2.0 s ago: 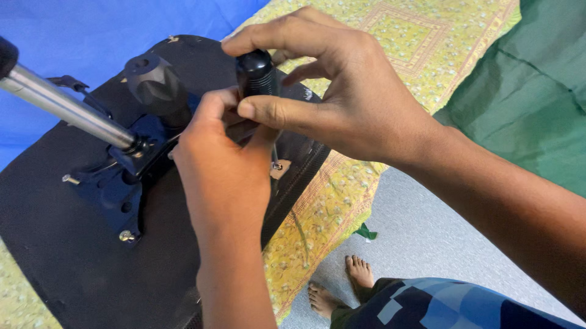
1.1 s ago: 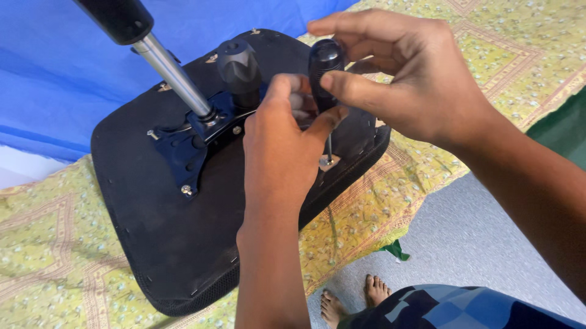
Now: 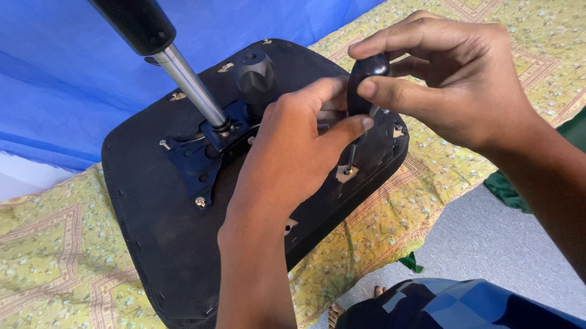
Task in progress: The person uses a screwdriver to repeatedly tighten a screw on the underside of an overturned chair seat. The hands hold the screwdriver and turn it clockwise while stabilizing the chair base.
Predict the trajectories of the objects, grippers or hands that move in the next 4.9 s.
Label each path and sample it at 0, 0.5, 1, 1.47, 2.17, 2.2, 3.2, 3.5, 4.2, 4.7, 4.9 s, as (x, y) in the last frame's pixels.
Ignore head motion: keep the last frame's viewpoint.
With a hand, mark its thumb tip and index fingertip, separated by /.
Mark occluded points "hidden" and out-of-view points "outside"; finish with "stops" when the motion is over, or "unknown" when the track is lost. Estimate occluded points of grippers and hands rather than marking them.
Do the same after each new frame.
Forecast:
black-handled screwdriver: (363, 99) (356, 96) (355, 95) (357, 95) (367, 88) (369, 86) (375, 87) (376, 87) (373, 89) (366, 97) (367, 97)
left hand: (370, 121)/(360, 94) (365, 117)/(352, 93) (366, 113)/(364, 88) (375, 117)/(352, 102) (391, 99)/(370, 65) (389, 100)/(371, 70) (393, 102)/(356, 87) (395, 104)/(377, 75) (392, 100)/(367, 81) (386, 113)/(365, 107) (374, 122)/(365, 103)
right hand: (369, 89)/(363, 53) (363, 83)/(365, 48) (366, 84)/(355, 48) (367, 86)/(351, 49) (383, 82)/(371, 42) (385, 78)/(373, 42) (380, 81)/(374, 43) (387, 78)/(375, 43) (380, 93)/(374, 47) (381, 91)/(367, 55) (380, 92)/(368, 55)

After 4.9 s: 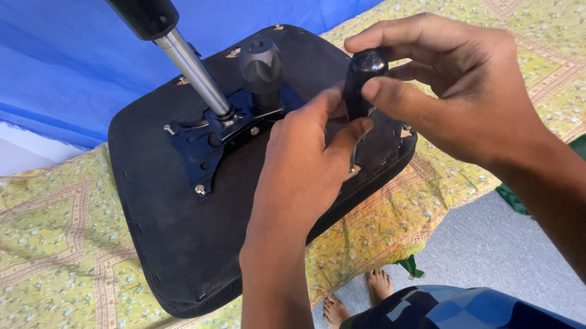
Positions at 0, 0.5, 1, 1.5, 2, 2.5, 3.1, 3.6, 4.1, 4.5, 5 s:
black-handled screwdriver: (360, 94) (359, 93) (356, 91) (364, 85) (354, 90) (361, 83) (367, 81) (368, 83) (373, 78) (365, 88) (367, 91)
left hand: (367, 121)/(361, 101) (375, 121)/(358, 104) (369, 122)/(348, 106) (366, 123)/(351, 103) (366, 117)/(347, 117) (366, 122)/(351, 112) (368, 126)/(362, 121) (375, 118)/(369, 113) (376, 120)/(372, 117) (369, 129)/(361, 122) (367, 114)/(356, 80)
right hand: (373, 90)/(362, 50) (373, 91)/(361, 46) (360, 99)/(361, 22) (362, 93)/(358, 40) (362, 92)/(341, 44) (355, 89)/(350, 39) (352, 93)/(349, 42) (361, 101)/(366, 44) (365, 84)/(366, 36) (373, 84)/(357, 39) (381, 78)/(367, 45)

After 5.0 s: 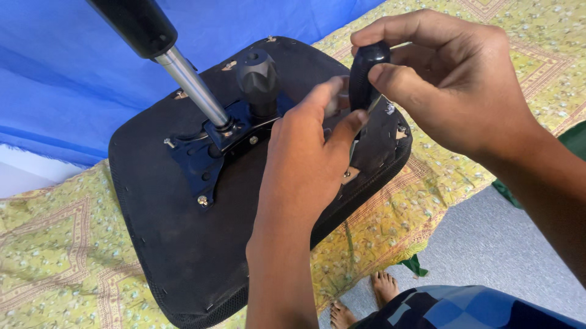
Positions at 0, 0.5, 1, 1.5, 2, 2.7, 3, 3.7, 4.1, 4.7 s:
black-handled screwdriver: (363, 88) (354, 99) (359, 94) (359, 92) (360, 91) (360, 88) (360, 94) (368, 94) (359, 99) (366, 98)
left hand: (364, 109)/(353, 78) (361, 126)/(346, 105) (366, 121)/(347, 100) (364, 116)/(343, 92) (364, 119)/(346, 96) (368, 104)/(346, 82) (365, 117)/(345, 98) (370, 127)/(358, 112) (369, 127)/(352, 125) (368, 144)/(354, 126)
right hand: (376, 75)/(361, 45) (362, 94)/(352, 54) (363, 85)/(353, 44) (365, 88)/(355, 48) (362, 84)/(353, 46) (364, 86)/(356, 47) (363, 89)/(352, 54) (383, 85)/(365, 57) (359, 91)/(357, 45) (376, 77)/(342, 60)

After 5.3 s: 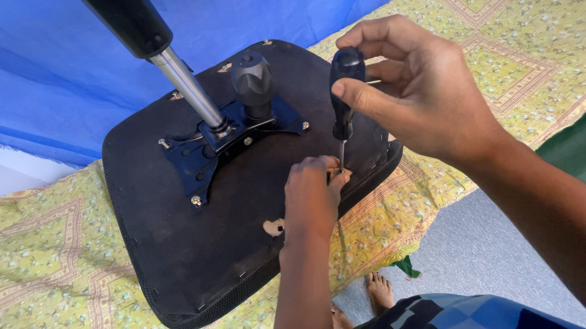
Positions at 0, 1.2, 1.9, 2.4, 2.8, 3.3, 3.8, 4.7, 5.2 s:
left hand: (345, 175)/(339, 168) (343, 172)/(335, 168) (345, 175)/(336, 170) (346, 141)/(324, 117) (340, 123)/(336, 107) (343, 123)/(334, 111) (342, 133)/(333, 113) (354, 131)/(338, 126) (352, 131)/(341, 117)
right hand: (346, 92)/(351, 47) (338, 99)/(333, 61) (340, 94)/(337, 39) (339, 102)/(328, 49) (331, 92)/(326, 43) (325, 112)/(326, 50) (334, 97)/(329, 43) (338, 99)/(327, 52) (336, 90)/(327, 54)

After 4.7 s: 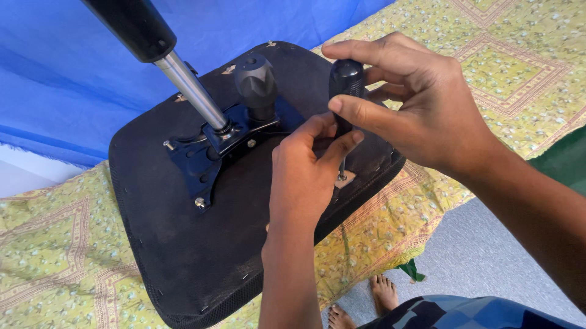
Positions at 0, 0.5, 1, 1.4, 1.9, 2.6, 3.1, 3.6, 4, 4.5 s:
black-handled screwdriver: (345, 99) (347, 101) (349, 100) (351, 96) (352, 97) (349, 100) (357, 104) (339, 107) (352, 100) (344, 101)
left hand: (359, 135)/(343, 129) (356, 135)/(346, 121) (365, 130)/(347, 120) (364, 129)/(348, 122) (363, 133)/(348, 121) (363, 131)/(347, 119) (360, 136)/(350, 113) (351, 140)/(332, 121) (354, 142)/(343, 117) (355, 146)/(335, 133)
right hand: (342, 104)/(331, 57) (340, 95)/(332, 59) (347, 89)/(331, 58) (353, 84)/(338, 58) (353, 87)/(336, 63) (352, 89)/(339, 63) (361, 100)/(337, 67) (333, 112)/(333, 53) (367, 88)/(348, 55) (344, 112)/(350, 26)

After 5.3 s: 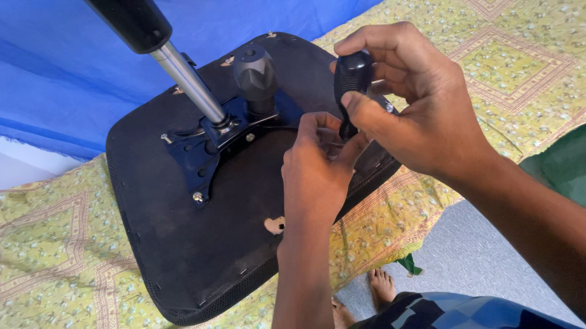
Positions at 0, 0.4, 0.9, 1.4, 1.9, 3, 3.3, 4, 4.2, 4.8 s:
black-handled screwdriver: (351, 95) (358, 95) (346, 96) (349, 98) (352, 97) (360, 93) (365, 91) (361, 86) (366, 87) (365, 95)
left hand: (371, 135)/(339, 131) (370, 135)/(347, 122) (362, 133)/(346, 130) (366, 132)/(338, 135) (367, 124)/(350, 114) (370, 131)/(351, 125) (372, 129)/(357, 110) (369, 133)/(356, 116) (375, 132)/(359, 118) (378, 136)/(359, 137)
right hand: (344, 97)/(345, 43) (340, 94)/(348, 53) (347, 105)/(340, 56) (348, 107)/(337, 58) (341, 105)/(336, 54) (347, 109)/(357, 50) (358, 98)/(357, 42) (351, 93)/(365, 35) (353, 91)/(372, 41) (358, 104)/(359, 51)

